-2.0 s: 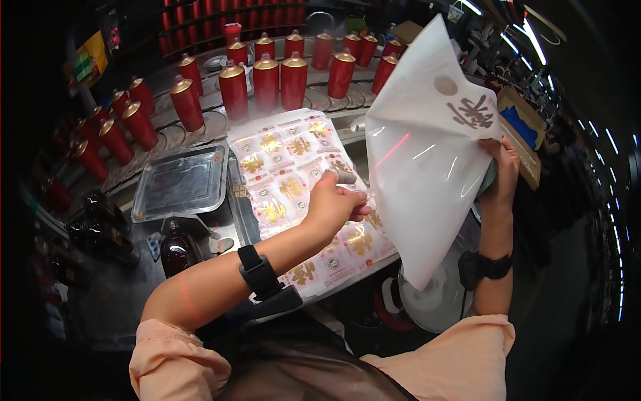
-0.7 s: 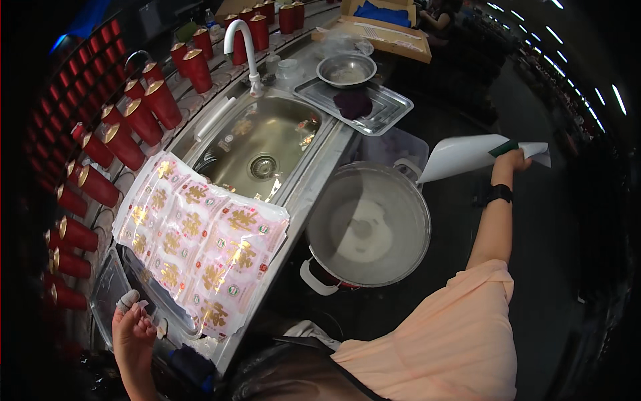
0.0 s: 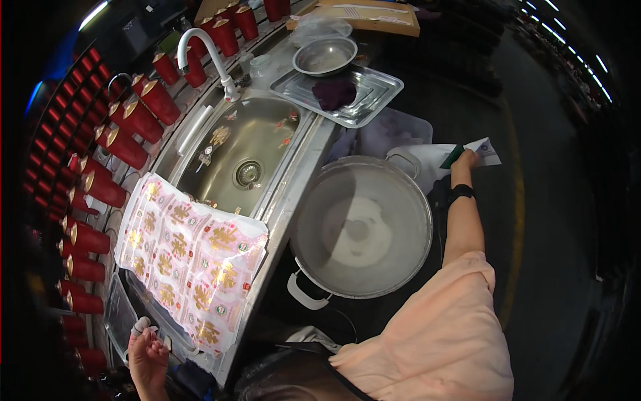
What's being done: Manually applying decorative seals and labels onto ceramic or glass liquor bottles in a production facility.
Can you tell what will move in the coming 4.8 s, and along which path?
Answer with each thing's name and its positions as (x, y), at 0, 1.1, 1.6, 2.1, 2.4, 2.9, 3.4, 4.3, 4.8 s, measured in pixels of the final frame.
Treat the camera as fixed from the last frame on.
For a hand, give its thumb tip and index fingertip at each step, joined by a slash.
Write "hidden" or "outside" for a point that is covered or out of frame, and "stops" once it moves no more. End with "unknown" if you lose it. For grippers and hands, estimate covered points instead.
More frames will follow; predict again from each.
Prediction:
green squeegee card: (452, 156) hidden hidden (265, 166) (249, 169) (228, 174) (211, 178) (178, 177) (157, 283)
large gold character decal: (152, 190) (152, 190) (152, 190) (152, 190) (152, 190) (152, 190) (152, 190) (153, 189) (139, 283)
left hand: (142, 332)/(142, 317) (170, 339)/(170, 328) (179, 363)/(187, 356) (153, 382)/(157, 368) (143, 398)/(142, 387) (149, 400)/(146, 390) (164, 392)/(163, 384) (170, 387)/(170, 382) (165, 385)/(166, 378)
right hand: (469, 144)/(471, 143) (357, 161)/(351, 148) (191, 362)/(179, 358) (245, 147)/(250, 143) (268, 150)/(272, 146) (264, 151)/(269, 143) (189, 181)/(198, 171) (160, 175)/(164, 177) (127, 267)/(135, 269)

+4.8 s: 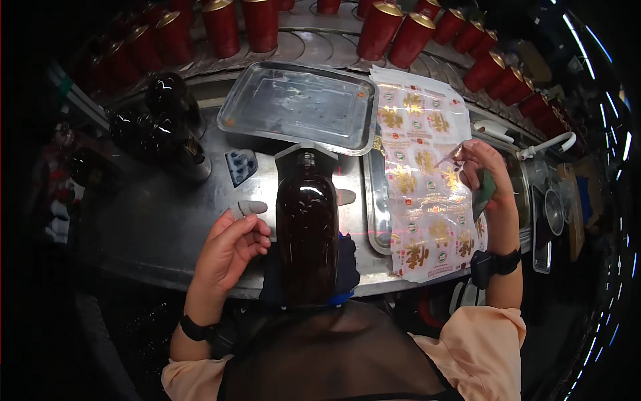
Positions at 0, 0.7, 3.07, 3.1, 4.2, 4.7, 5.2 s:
green squeegee card: (483, 193) (368, 321) hidden hidden hidden hidden hidden
large gold character decal: (451, 155) (308, 228) (306, 241) (306, 240) (308, 237) stops
left hand: (249, 216)/(259, 209) (297, 258)/(280, 209) (300, 282)/(294, 230) (300, 282)/(293, 229) (302, 278)/(298, 225) (300, 280)/(294, 223) (298, 278)/(282, 217)
right hand: (471, 140)/(464, 148) (328, 276)/(326, 281) (314, 286)/(317, 217) (315, 285)/(320, 215) (320, 277)/(320, 215) (317, 281)/(320, 215) (320, 275)/(333, 203)

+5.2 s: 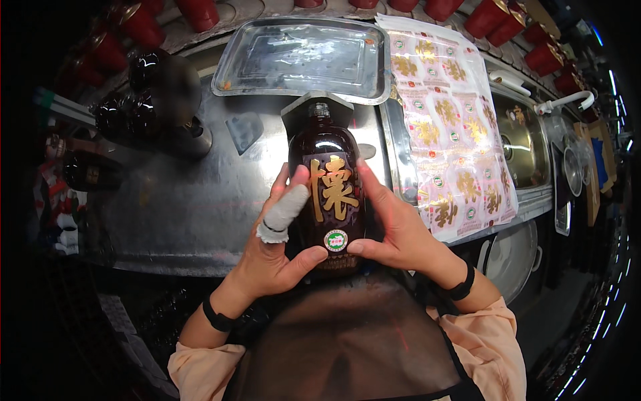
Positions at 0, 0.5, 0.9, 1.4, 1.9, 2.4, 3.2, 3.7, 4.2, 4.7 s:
left hand: (324, 249)/(303, 180) (322, 204)/(276, 144) (319, 196)/(279, 141) (315, 187)/(281, 139) (312, 175)/(284, 135) (311, 173)/(286, 136) unknown
right hand: (349, 244)/(360, 160) (346, 191)/(356, 157) (350, 178)/(353, 158) (346, 175)/(347, 158) (339, 167)/(346, 158) (339, 166)/(346, 160) (357, 255)/(365, 186) (361, 226)/(360, 180) (352, 190)/(354, 174) (353, 199)/(355, 174)

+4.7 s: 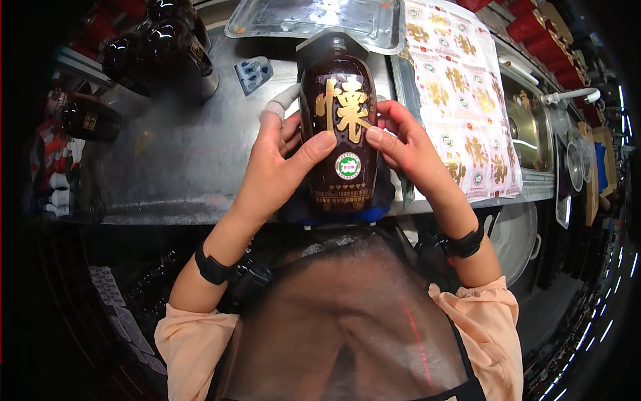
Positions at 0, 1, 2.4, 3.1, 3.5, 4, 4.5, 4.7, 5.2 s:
green squeegee card: hidden (435, 174) (299, 228) (402, 200) (402, 173) (386, 93) (344, 59) (315, 119) (367, 149)
dark brown glass bottle: (340, 122) (340, 126) (340, 126) (341, 124) (339, 118) (340, 110) (336, 118) (334, 94) (341, 109)
left hand: (332, 136)/(303, 90) (319, 182)/(294, 117) (290, 162)/(300, 119) (330, 191)/(300, 122) (329, 172)/(290, 105) (336, 143)/(299, 96) (338, 146)/(299, 93) (296, 139)/(277, 93) (325, 88)/(310, 65)
right hand: (364, 135)/(366, 115) (444, 124)/(421, 122) (313, 250)/(309, 241) (392, 186)/(400, 183) (393, 173)/(406, 154) (375, 93)/(377, 66) (335, 78)/(329, 50) (335, 142)/(312, 126) (358, 149)/(372, 124)

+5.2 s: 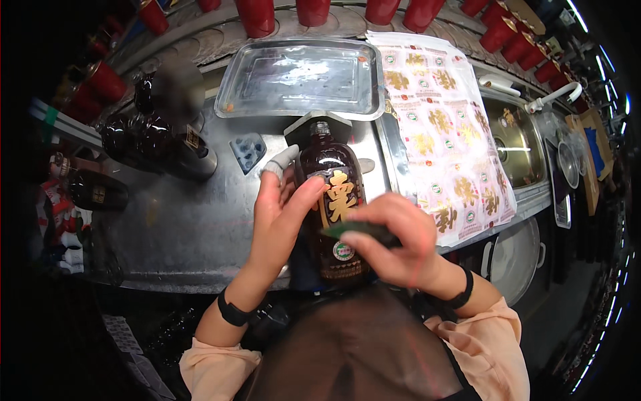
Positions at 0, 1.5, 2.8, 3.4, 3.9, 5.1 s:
green squeegee card: (358, 233) (373, 199) (374, 211) (386, 204) (380, 245) (471, 141)
left hand: (315, 179)/(299, 148) (342, 218)/(327, 170) (333, 212)/(333, 170) (337, 211)/(341, 182) (344, 225)/(298, 164) (261, 210)/(258, 182)
right hand: (351, 233)/(360, 211) (370, 180)/(379, 173) (371, 195)/(379, 186) (388, 180)/(394, 174) (349, 207)/(367, 186) (470, 114)/(469, 119)

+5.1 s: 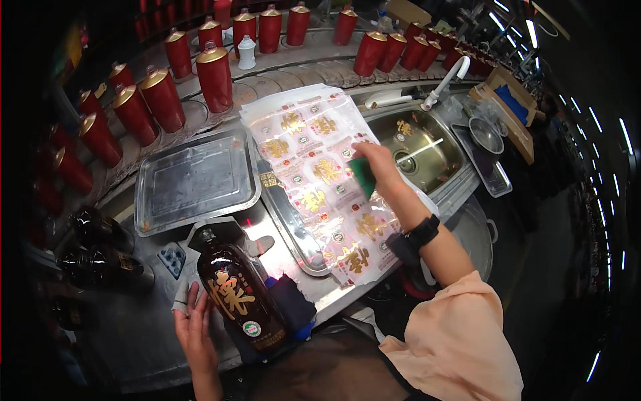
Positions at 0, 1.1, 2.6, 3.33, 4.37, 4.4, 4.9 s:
green squeegee card: (363, 175) (360, 110) hidden hidden (272, 278) (273, 278) (285, 248)
small red and gold emblem decal: hidden (345, 103) (227, 258) stops
left hand: (193, 310)/(187, 285) (177, 308)/(174, 292) (208, 264)/(207, 245) stops
right hand: (352, 151)/(353, 156) (344, 99)/(360, 99) (238, 249)/(243, 239) (233, 250)/(239, 240) (235, 251)/(240, 238) (235, 251)/(240, 238) (270, 208)/(267, 217)

